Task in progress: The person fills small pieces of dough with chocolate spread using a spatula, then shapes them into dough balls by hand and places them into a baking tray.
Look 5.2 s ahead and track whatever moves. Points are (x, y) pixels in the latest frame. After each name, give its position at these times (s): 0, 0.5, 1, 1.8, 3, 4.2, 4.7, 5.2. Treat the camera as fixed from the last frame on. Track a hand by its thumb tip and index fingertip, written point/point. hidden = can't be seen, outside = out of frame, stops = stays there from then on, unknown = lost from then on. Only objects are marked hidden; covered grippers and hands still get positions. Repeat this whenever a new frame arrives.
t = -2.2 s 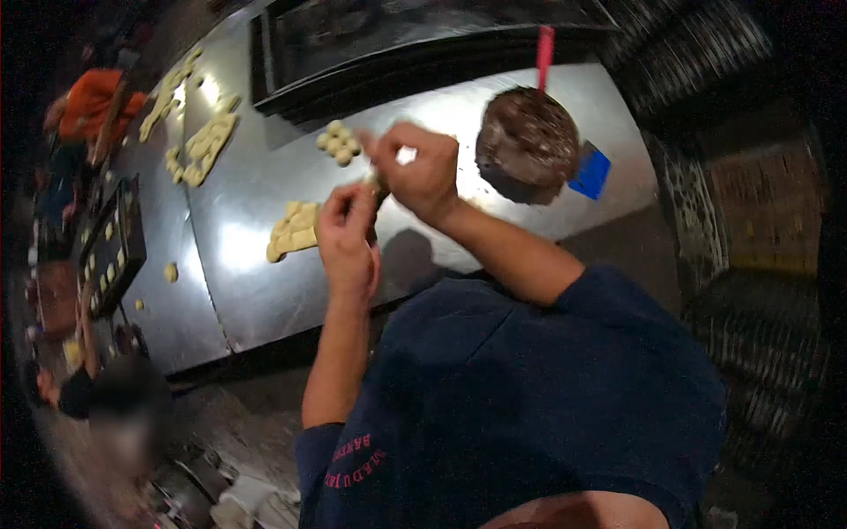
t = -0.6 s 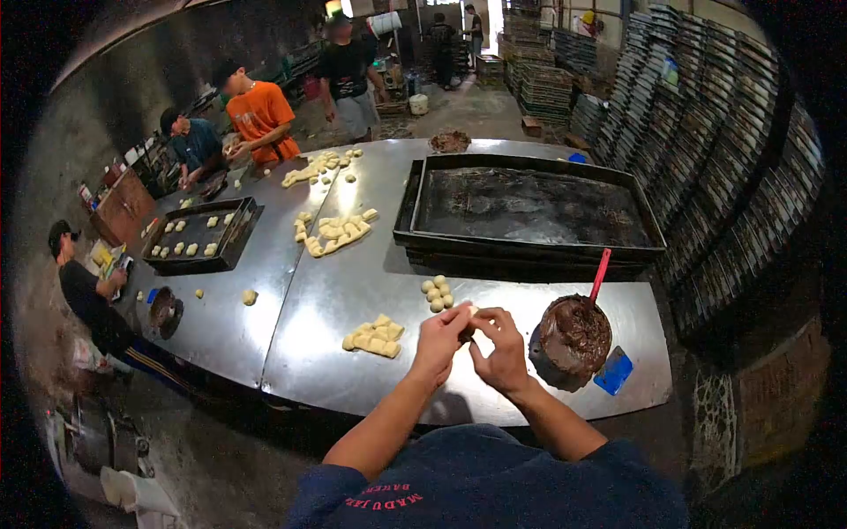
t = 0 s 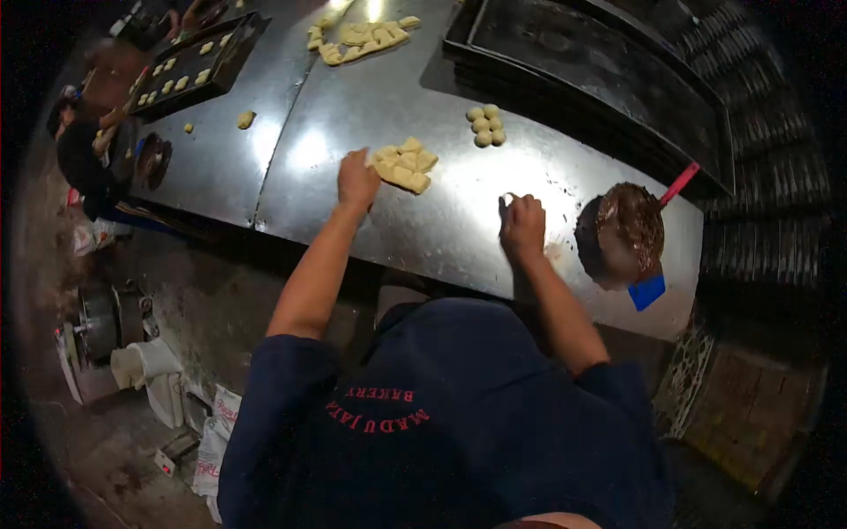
small dough piece: (510, 201) (538, 219) (516, 236) hidden hidden (488, 153) stops
small dough piece: (369, 159) (304, 194) (409, 218) hidden (562, 179) (499, 192) (529, 247) (506, 153)
small dough piece: hidden hidden hidden hidden hidden (346, 173) (412, 218) (424, 224)
left hand: (371, 171)/(367, 154) (324, 190)/(320, 187) (410, 225)/(413, 204) (615, 169)/(616, 204) (571, 179)/(575, 171) (336, 173)/(336, 163) (414, 228)/(417, 214) (429, 225)/(431, 210)
right hand: (513, 211)/(515, 202) (531, 220)/(534, 211) (514, 230)/(517, 224) (629, 206)/(615, 226) (583, 199)/(599, 189) (504, 206)/(505, 193) (524, 232)/(527, 230) (505, 152)/(511, 150)

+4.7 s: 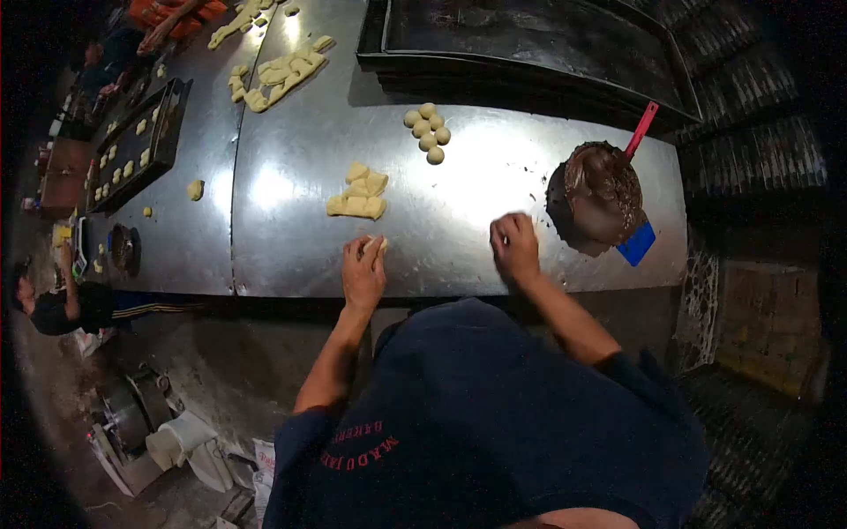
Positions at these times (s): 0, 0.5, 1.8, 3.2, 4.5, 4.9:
small dough piece: (504, 235) (453, 149) stops
small dough piece: (379, 245) (390, 248) (543, 189) (466, 217) (442, 171) (440, 172)
small dough piece: hidden hidden hidden (344, 203) (360, 240) (424, 220)
left hand: (383, 254)/(382, 239) (396, 248)/(394, 233) (541, 187)/(542, 186) (347, 213)/(340, 199) (368, 247)/(362, 230) (426, 227)/(419, 203)
right hand: (493, 225)/(496, 222) (450, 152)/(456, 147) (567, 188)/(563, 179) (469, 224)/(465, 215) (439, 175)/(444, 163) (518, 61)/(524, 50)

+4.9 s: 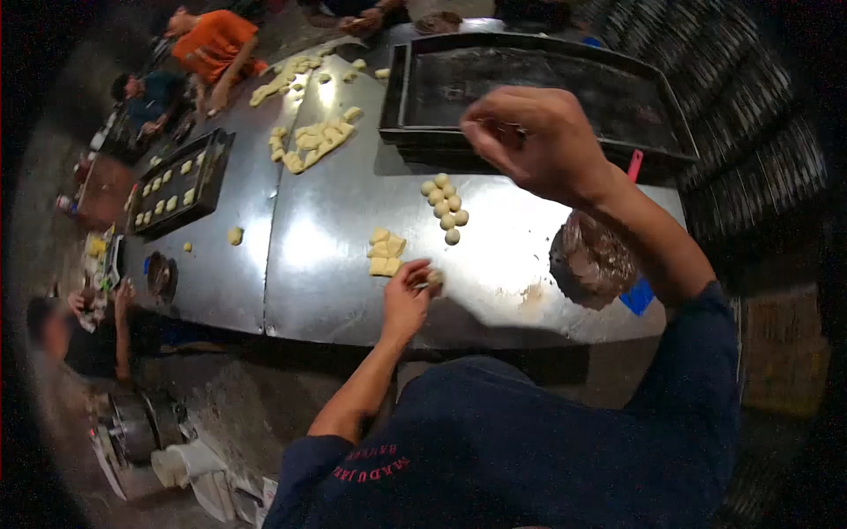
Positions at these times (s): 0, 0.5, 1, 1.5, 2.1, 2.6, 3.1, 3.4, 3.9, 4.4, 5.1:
small dough piece: (431, 278) (538, 258) (594, 274) (558, 250) (541, 211) (495, 221) (463, 274) (478, 294) (496, 261) (463, 228) (465, 230)
small dough piece: hidden hidden hidden hidden hidden hidden (381, 264) (365, 278) (350, 295) (352, 305) (381, 305)
left hand: (433, 283)/(428, 263) (539, 220)/(543, 234) (544, 246)/(559, 267) (549, 222)/(559, 244) (532, 218)/(535, 208) (485, 229)/(487, 210) (380, 263)/(372, 257) (362, 281)/(361, 271) (352, 295)/(346, 284) (360, 303)/(355, 296) (387, 302)/(380, 291)
right hand: (473, 145)/(478, 135) (594, 250)/(573, 254) (594, 290)/(594, 281) (587, 245)/(582, 245) (549, 251)/(553, 232) (526, 255)/(523, 236) (470, 277)/(466, 270) (475, 291)/(470, 282) (485, 275)/(487, 268) (458, 228)/(466, 215) (415, 254)/(417, 241)

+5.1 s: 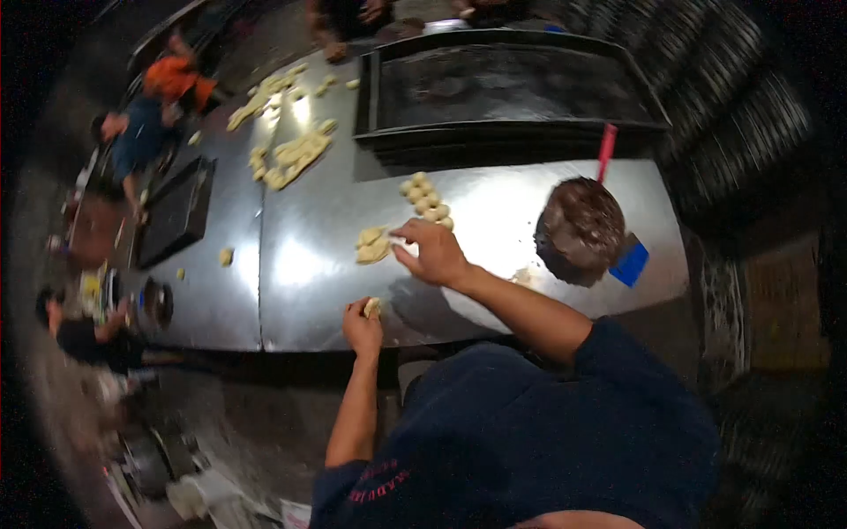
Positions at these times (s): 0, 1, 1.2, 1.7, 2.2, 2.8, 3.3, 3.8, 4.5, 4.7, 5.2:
small dough piece: (372, 307) (559, 266) (533, 258) (501, 219) (520, 268) (446, 261) (498, 268) (441, 243) stops
small dough piece: hidden hidden hidden hidden hidden (350, 216) (382, 291) (382, 299) (543, 264) (556, 231) (517, 224)
left hand: (378, 303)/(370, 293) (530, 223)/(542, 240) (527, 220)/(541, 243) (485, 221)/(491, 218) (406, 245)/(401, 236) (350, 218)/(340, 210) (381, 296)/(378, 282) (387, 302)/(384, 289) (500, 228)/(527, 246) (508, 222)/(534, 235) (498, 199)/(513, 217)
right hand: (397, 249)/(398, 237) (567, 269)/(566, 266) (556, 255)/(544, 250) (500, 237)/(508, 222) (503, 276)/(496, 263) (454, 265)/(450, 258) (483, 269)/(485, 264) (431, 245)/(440, 228) (553, 255)/(548, 254) (556, 245)/(556, 241) (534, 215)/(536, 214)

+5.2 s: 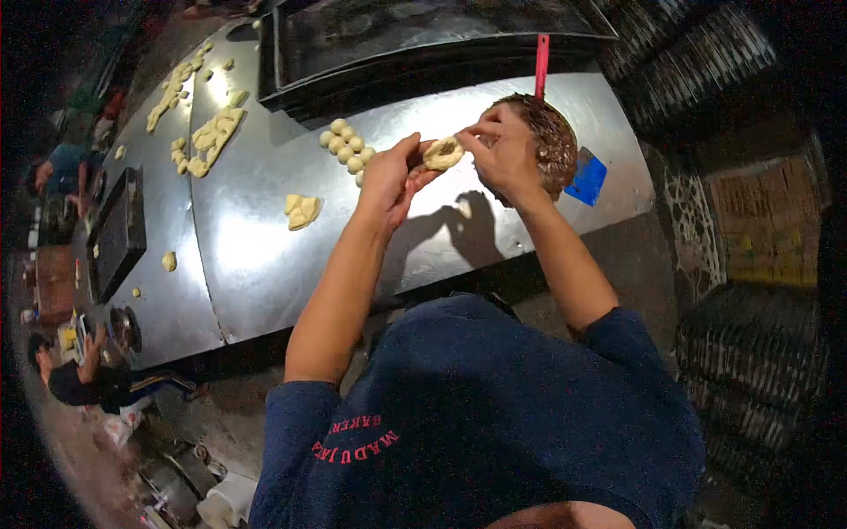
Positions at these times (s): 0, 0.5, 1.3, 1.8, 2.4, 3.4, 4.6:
small dough piece: (443, 153) (393, 166) (458, 203) (410, 221) (448, 200) hidden hidden
small dough piece: hidden hidden (285, 211) (242, 256) (317, 252) hidden (412, 126)
left hand: (416, 130)/(438, 147) (377, 154)/(388, 148) (306, 218)/(305, 200) (245, 251)/(245, 249) (329, 255)/(323, 241) (411, 118)/(436, 151) (393, 123)/(398, 116)
right hand: (462, 140)/(464, 138) (401, 176)/(397, 160) (446, 209)/(438, 195) (408, 218)/(399, 211) (434, 203)/(434, 198) (446, 148)/(445, 159) (418, 133)/(425, 112)

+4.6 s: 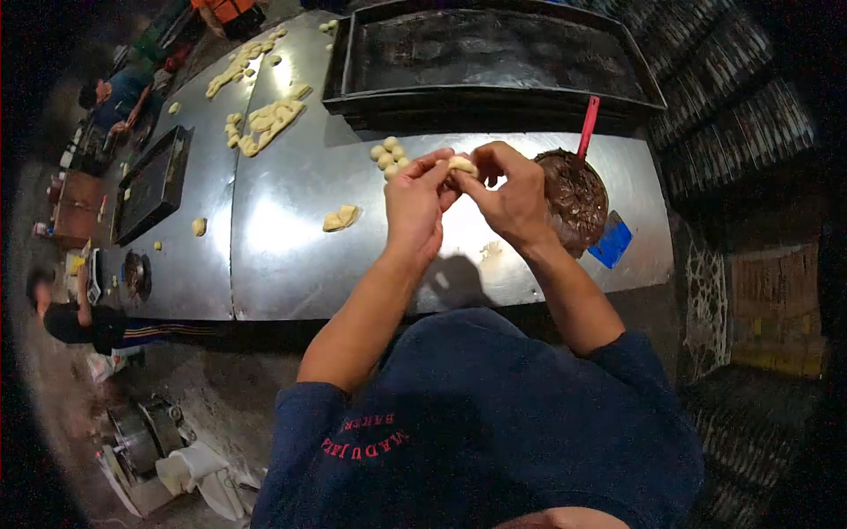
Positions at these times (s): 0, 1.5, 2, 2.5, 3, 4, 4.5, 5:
small dough piece: (462, 165) (450, 234) (415, 222) stops
small dough piece: (333, 222) (351, 253) (348, 256) (440, 246) (535, 239) (461, 173) (469, 255) (426, 251)
small dough piece: (348, 214) (348, 214) (348, 214) (348, 214) (348, 214) (348, 214) (348, 214) (365, 234)
left hand: (446, 158)/(451, 152) (352, 257)/(349, 246) (353, 264)/(350, 251) (464, 167)/(482, 207) (487, 201)/(507, 215) (440, 174)/(450, 165) (362, 228)/(362, 213) (365, 233)/(358, 217)
right hand: (466, 172)/(476, 155) (451, 238)/(450, 231) (407, 226)/(414, 216) (494, 195)/(500, 222) (546, 247)/(543, 241) (460, 189)/(464, 177) (460, 266)/(454, 250) (431, 255)/(427, 244)

